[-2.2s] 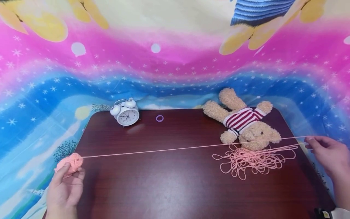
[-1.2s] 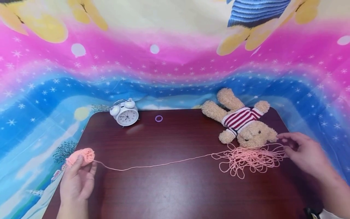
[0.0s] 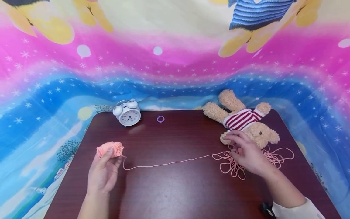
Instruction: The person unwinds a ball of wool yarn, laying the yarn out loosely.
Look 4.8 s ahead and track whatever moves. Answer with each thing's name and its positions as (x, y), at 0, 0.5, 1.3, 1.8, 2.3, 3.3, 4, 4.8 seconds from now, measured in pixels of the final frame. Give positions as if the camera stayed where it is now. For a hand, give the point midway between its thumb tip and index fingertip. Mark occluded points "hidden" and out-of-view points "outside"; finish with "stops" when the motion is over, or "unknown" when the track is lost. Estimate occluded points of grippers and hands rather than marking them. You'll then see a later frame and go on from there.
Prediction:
ball of pink yarn: (110, 150) (115, 149) (147, 150) (151, 150) (141, 149) (122, 150) (115, 151) (111, 156)
loose pink yarn: (265, 159) (265, 159) (265, 159) (254, 163) (254, 163) (258, 159) (238, 159) (248, 157)
left hand: (109, 145) (115, 145) (146, 148) (150, 148) (141, 147) (123, 146) (114, 146) (109, 150)
right hand: (226, 145) (213, 143) (169, 154) (159, 156) (169, 160) (214, 150) (243, 145) (270, 139)

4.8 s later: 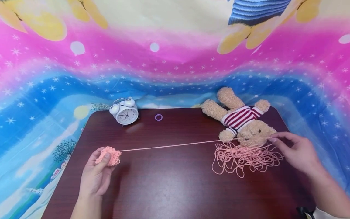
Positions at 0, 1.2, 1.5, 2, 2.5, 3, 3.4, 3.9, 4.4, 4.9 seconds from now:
ball of pink yarn: (108, 156) (79, 161) (69, 162) (73, 160) (76, 157) (86, 156) (99, 153) (115, 150) (136, 149) (146, 150)
loose pink yarn: (247, 157) (253, 156) (254, 156) (254, 155) (246, 158) stops
right hand: (269, 138) (295, 133) (299, 134) (298, 134) (268, 142) (248, 143) (232, 142) (203, 145) (174, 148) (151, 157)

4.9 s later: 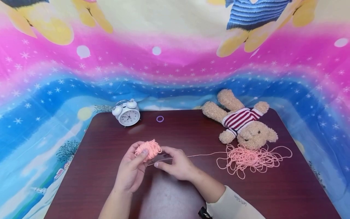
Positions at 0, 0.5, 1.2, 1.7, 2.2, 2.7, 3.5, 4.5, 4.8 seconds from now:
ball of pink yarn: (148, 150) (146, 149) (140, 151) (136, 153) (128, 152) (121, 153) (118, 155) (114, 164) (107, 163)
loose pink yarn: (253, 158) (252, 158) (251, 157) (252, 157) (252, 156) (254, 155) (243, 159) (244, 154) (245, 154)
left hand: (143, 147) (142, 145) (136, 146) (131, 148) (122, 148) (115, 149) (110, 151) (109, 156) (101, 156)
right hand: (153, 156) (153, 158) (160, 153) (172, 148) (185, 146) (202, 144) (226, 143) (255, 131) (268, 129)

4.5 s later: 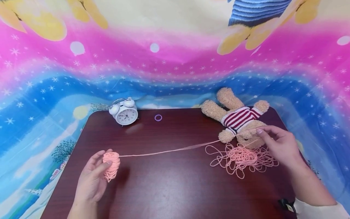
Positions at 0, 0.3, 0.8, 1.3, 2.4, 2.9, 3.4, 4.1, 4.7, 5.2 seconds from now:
ball of pink yarn: (111, 165) (104, 164) (91, 166) (76, 168) (97, 161) (103, 160) (109, 157) (121, 151) (134, 148) (141, 147)
left hand: (106, 157) (98, 157) (85, 160) (71, 161) (91, 155) (99, 153) (107, 151) (120, 147) (133, 145) (141, 145)
right hand: (256, 131) (269, 129) (288, 132) (308, 134) (257, 146) (242, 148) (231, 144) (203, 143) (183, 146) (165, 150)

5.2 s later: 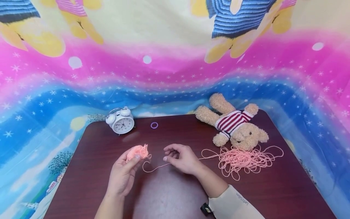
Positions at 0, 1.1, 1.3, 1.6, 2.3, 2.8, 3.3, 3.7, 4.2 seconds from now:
ball of pink yarn: (137, 153) (130, 152) (126, 152) (119, 153) (111, 154) (107, 157) (104, 157) (102, 158) (92, 159)
loose pink yarn: (245, 160) (244, 159) (244, 159) (244, 159) (246, 157) (249, 157) (235, 157) (238, 157) (238, 156)
left hand: (137, 151) (130, 150) (125, 150) (119, 150) (111, 151) (108, 153) (104, 154) (101, 154) (93, 156)
right hand: (161, 154) (162, 157) (166, 157) (174, 155) (194, 148) (209, 143) (230, 141) (246, 139) (265, 137)

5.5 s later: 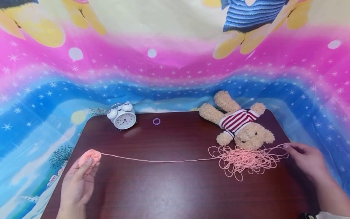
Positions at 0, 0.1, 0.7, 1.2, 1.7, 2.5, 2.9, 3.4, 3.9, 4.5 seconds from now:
ball of pink yarn: (90, 158) (91, 158) (100, 156) (105, 154) (110, 153) (125, 153) (134, 155) (142, 159) (139, 159) (136, 158)
loose pink yarn: (247, 159) (247, 159) (247, 165) (247, 165) (247, 165) (247, 165) (247, 165) (256, 161) (258, 164) (253, 163)
left hand: (89, 155) (90, 155) (100, 152) (105, 151) (111, 150) (125, 151) (136, 153) (144, 158) (141, 157) (137, 156)
right hand: (280, 145) (274, 147) (246, 152) (231, 147) (209, 146) (176, 150) (161, 153) (150, 154) (154, 153) (166, 153)

